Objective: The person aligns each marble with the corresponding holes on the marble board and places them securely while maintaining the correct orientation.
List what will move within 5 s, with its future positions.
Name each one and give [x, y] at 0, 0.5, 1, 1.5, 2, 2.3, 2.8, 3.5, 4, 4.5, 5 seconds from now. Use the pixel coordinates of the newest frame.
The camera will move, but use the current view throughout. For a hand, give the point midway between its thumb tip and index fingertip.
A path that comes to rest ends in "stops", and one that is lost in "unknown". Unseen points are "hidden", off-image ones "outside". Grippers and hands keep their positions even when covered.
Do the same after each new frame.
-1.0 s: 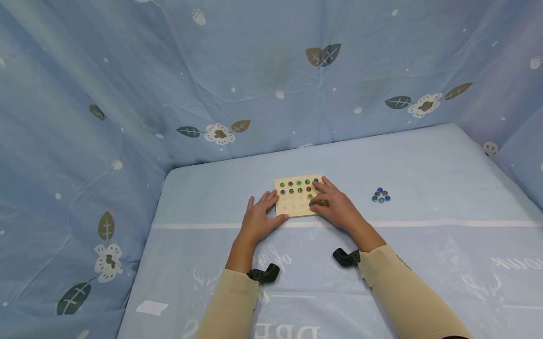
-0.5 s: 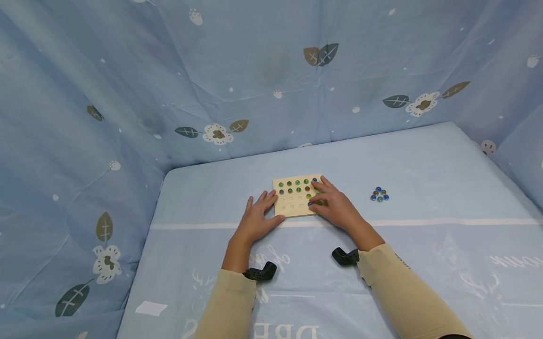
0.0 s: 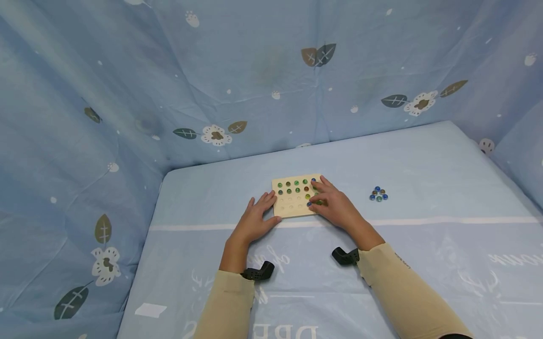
blue glass marble: [378, 188] [378, 188] [378, 188] [378, 188] [378, 188] [377, 187] [376, 188] [376, 188] [375, 186] [374, 185] [371, 179]
right hand: [307, 207] [318, 195] [359, 179] [379, 178] [377, 184] [375, 185] [374, 186] [375, 186] [374, 185] [374, 184] [369, 179]

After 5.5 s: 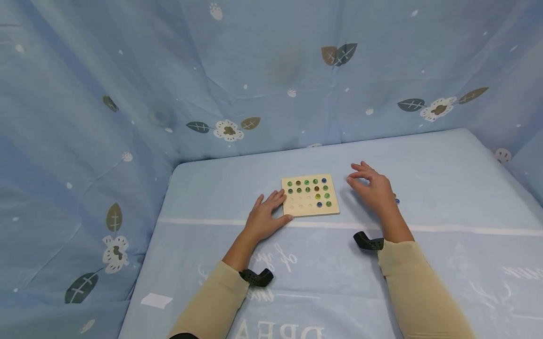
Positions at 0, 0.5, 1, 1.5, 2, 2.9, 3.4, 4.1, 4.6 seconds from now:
blue glass marble: [348, 178] [315, 182] [311, 188] [308, 195] stops
right hand: [346, 178] [312, 183] [308, 190] [305, 196] [305, 199] [305, 196] [313, 190] [360, 184] [376, 196]

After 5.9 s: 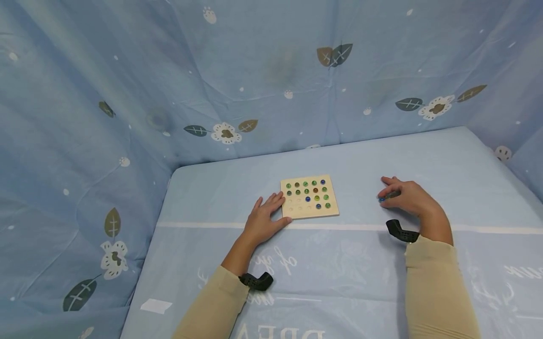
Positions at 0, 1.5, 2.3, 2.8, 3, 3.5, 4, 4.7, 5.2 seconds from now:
blue-green glass marble: [382, 200] [334, 193] [313, 201] [309, 205] stops
right hand: [379, 201] [332, 193] [310, 203] [306, 209] stops

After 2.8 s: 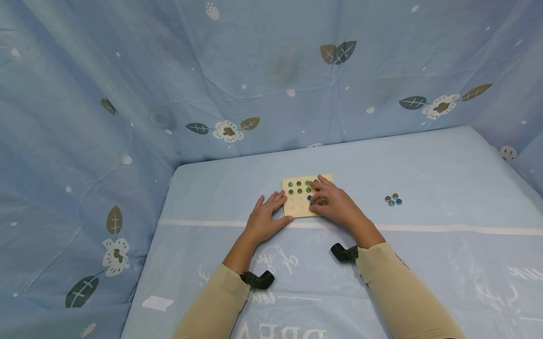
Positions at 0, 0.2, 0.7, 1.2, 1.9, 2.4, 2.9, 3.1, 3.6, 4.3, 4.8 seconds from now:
right hand: [308, 208] [308, 208] [308, 209] [307, 209] [308, 208] [308, 207] [311, 205] [313, 204] [330, 195] [376, 184] [385, 190]

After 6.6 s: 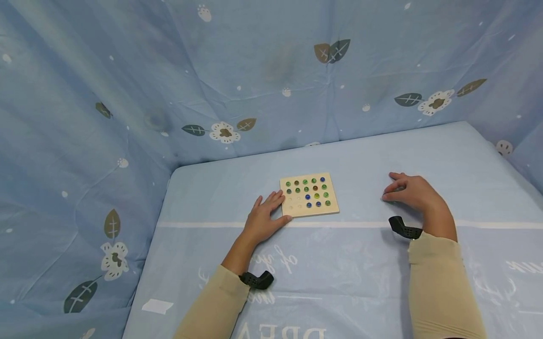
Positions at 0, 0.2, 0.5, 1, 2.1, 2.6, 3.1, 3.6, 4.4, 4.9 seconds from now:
amber glass marble: [384, 196] [382, 195] [378, 190] [378, 187] [379, 182] [360, 179] [324, 186] [306, 195] [298, 197] [297, 198]
right hand: [381, 196] [380, 195] [376, 190] [377, 186] [377, 183] [357, 180] [320, 188] [303, 198] [295, 200] [293, 200]

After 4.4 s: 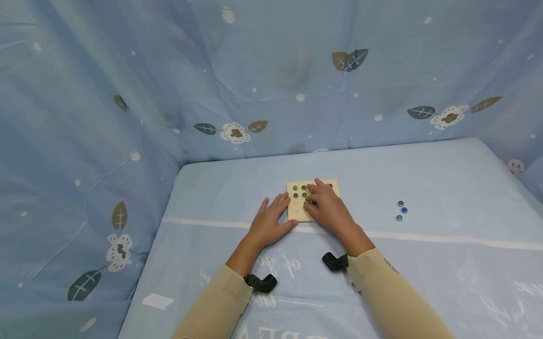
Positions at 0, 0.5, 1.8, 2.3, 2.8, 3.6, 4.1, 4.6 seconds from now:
brown glass marble: [400, 203] [400, 203] [400, 203] [400, 203] [400, 203] [391, 203] [378, 200] [350, 194]
right hand: [303, 204] [301, 204] [369, 190] [405, 200] [402, 203] [391, 202] [378, 199] [347, 194]

